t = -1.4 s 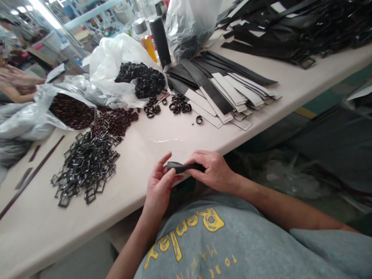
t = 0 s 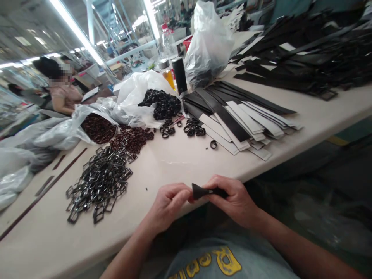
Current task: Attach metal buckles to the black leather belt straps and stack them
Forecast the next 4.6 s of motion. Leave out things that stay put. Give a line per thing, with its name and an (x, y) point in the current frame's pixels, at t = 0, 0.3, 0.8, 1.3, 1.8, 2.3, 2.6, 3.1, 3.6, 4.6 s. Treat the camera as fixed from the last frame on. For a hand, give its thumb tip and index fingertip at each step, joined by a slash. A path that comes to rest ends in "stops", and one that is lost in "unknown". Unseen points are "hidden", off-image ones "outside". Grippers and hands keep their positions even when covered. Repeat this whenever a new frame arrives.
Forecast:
black leather belt strap: (208, 191) (235, 176) (234, 165) (205, 180) (203, 187) (214, 190) (196, 206) (191, 214) (195, 205) (194, 213)
small black keeper loop: (213, 144) (213, 144) (210, 157) (193, 175) (195, 185) (205, 188) (203, 208) hidden hidden hidden
left hand: (190, 188)/(196, 199) (208, 151)/(214, 151) (210, 158)/(206, 164) (195, 176)/(191, 175) (199, 179)/(199, 178) (199, 190)/(202, 190) (194, 210)/(197, 208) (188, 224)/(196, 209) (119, 196)/(120, 188) (118, 182)/(121, 180)
right hand: (206, 193)/(204, 193) (230, 176)/(231, 176) (230, 165)/(230, 165) (208, 182)/(207, 184) (210, 188)/(207, 192) (208, 193)/(205, 189) (206, 211)/(210, 220) (190, 219)/(186, 223) (194, 210)/(198, 220) (193, 216)/(199, 225)

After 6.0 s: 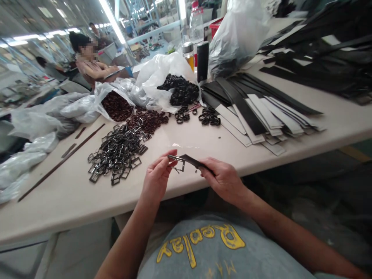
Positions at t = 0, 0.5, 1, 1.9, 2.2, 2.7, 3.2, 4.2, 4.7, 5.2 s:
black leather belt strap: (196, 164) (199, 171) (197, 171) (197, 173) (193, 172) (193, 169) (197, 167) (214, 182) (324, 130) (246, 130)
rectangular metal buckle: (177, 163) (198, 170) (200, 174) (200, 171) (196, 169) (198, 170) (202, 168) (205, 183) (222, 171) (238, 160)
left hand: (167, 157)/(170, 158) (183, 164)/(187, 161) (197, 174)/(195, 167) (198, 176)/(195, 169) (194, 171)/(190, 166) (191, 168)/(190, 161) (195, 170)/(193, 160) (203, 183)/(199, 184) (220, 187)/(228, 190) (242, 165)/(236, 164)
right hand: (201, 169)/(193, 166) (202, 175)/(195, 175) (199, 179)/(197, 182) (196, 178)/(194, 178) (199, 181)/(200, 187) (198, 178)/(201, 186) (198, 174)/(204, 185) (210, 185)/(219, 194) (240, 171)/(249, 175) (233, 168)/(223, 160)

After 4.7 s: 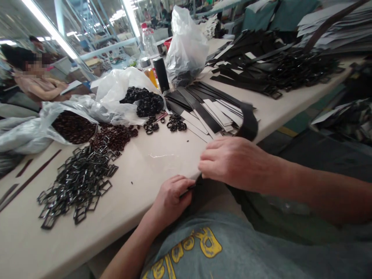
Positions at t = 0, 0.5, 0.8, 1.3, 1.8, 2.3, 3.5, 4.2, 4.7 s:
black leather belt strap: (247, 124) (202, 132) (202, 131) (210, 126) (212, 122) (198, 123) (186, 135) (183, 138) (186, 138)
small black keeper loop: hidden (201, 141) (202, 139) (212, 130) (215, 129) (201, 132) (187, 140) (184, 143) (187, 143)
rectangular metal buckle: (189, 173) (201, 159) (203, 163) (204, 160) (212, 163) (203, 161) (195, 164) hidden hidden
small black keeper loop: hidden hidden hidden hidden hidden hidden (189, 151) (187, 154) (194, 158)
left hand: (191, 189)/(197, 190) (204, 164)/(200, 164) (206, 164)/(203, 165) (202, 170)/(202, 166) (93, 195)/(94, 194) (144, 139)/(147, 137) (190, 155)/(183, 152) (188, 153)/(189, 152) (192, 162)/(192, 155)
right hand: (199, 170)/(208, 171) (197, 168)/(190, 162) (204, 164)/(191, 156) (206, 155)/(200, 154) (211, 152)/(205, 155) (202, 154)/(198, 157) (190, 159)/(194, 167) (188, 163)/(189, 165) (191, 165)/(190, 167)

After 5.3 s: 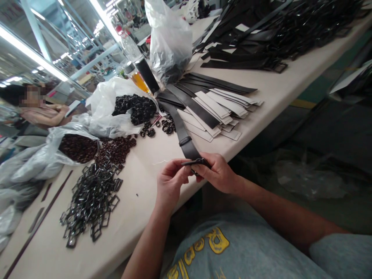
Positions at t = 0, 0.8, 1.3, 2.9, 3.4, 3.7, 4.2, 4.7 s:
black leather belt strap: (184, 138) (178, 149) (159, 153) hidden hidden hidden hidden hidden
small black keeper loop: (185, 141) (184, 155) (188, 162) hidden hidden hidden hidden hidden
small black keeper loop: (198, 161) (190, 161) hidden hidden hidden hidden hidden hidden
black leather belt strap: (224, 83) (224, 83) (224, 83) (224, 83) (227, 69) (222, 59) (157, 164) (176, 188)
left hand: (190, 165)/(191, 165) (175, 148)/(184, 147) (183, 159)/(185, 155) unknown
right hand: (190, 167)/(193, 171) (194, 167)/(198, 176) (189, 165)/(187, 166) (231, 89)/(238, 87) (236, 78)/(239, 76) (222, 81)/(218, 82) (221, 175)/(210, 175) (200, 190)/(182, 191)

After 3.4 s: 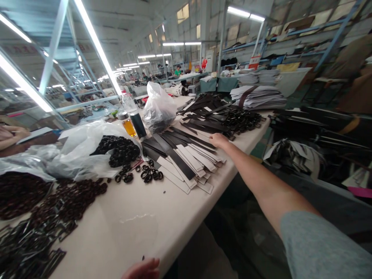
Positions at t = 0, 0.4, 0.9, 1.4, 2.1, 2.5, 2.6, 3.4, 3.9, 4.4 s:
black leather belt strap: (199, 136) (193, 137) (130, 230) (148, 262) (156, 258) (150, 256) (153, 256) (147, 262) (148, 235) (152, 226)
right hand: (205, 140)/(207, 138) (195, 144)/(192, 143) (196, 238)/(185, 238) (173, 264)/(151, 267) (157, 272)/(155, 245) (152, 273)/(152, 245) (153, 269)/(152, 242) (159, 255)/(160, 262) (178, 218)/(178, 216) (177, 216)/(177, 214)

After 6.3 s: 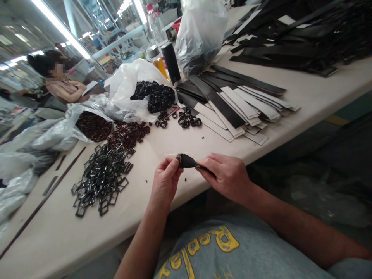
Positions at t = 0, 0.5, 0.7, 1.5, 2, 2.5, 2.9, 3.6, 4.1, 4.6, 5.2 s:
black leather belt strap: (196, 165) (205, 173) (201, 174) (203, 172) (227, 161) (230, 165) (200, 161) (187, 173) (184, 174) (184, 178) (181, 175)
small black keeper loop: (179, 160) (194, 169) (203, 173) hidden hidden hidden hidden hidden hidden hidden hidden
rectangular metal buckle: hidden hidden hidden hidden hidden (122, 150) (156, 166) (182, 171) (187, 173) stops
left hand: (178, 160)/(176, 164) (196, 170)/(196, 163) (199, 174)/(203, 164) (196, 167)/(205, 160) (133, 158)/(135, 154) (118, 147)/(122, 151) (146, 166)/(148, 165) (167, 169)/(173, 169) (184, 179)/(182, 173) (181, 178)/(179, 175) (185, 179)/(182, 174)
right hand: (198, 166)/(199, 168) (205, 174)/(204, 178) (205, 177)/(204, 179) (205, 176)/(211, 187) (216, 148)/(218, 156) (215, 149)/(216, 156) (202, 164)/(197, 166) (190, 179)/(188, 182) (188, 183)/(192, 188) (188, 186)/(192, 189) (189, 186)/(195, 194)

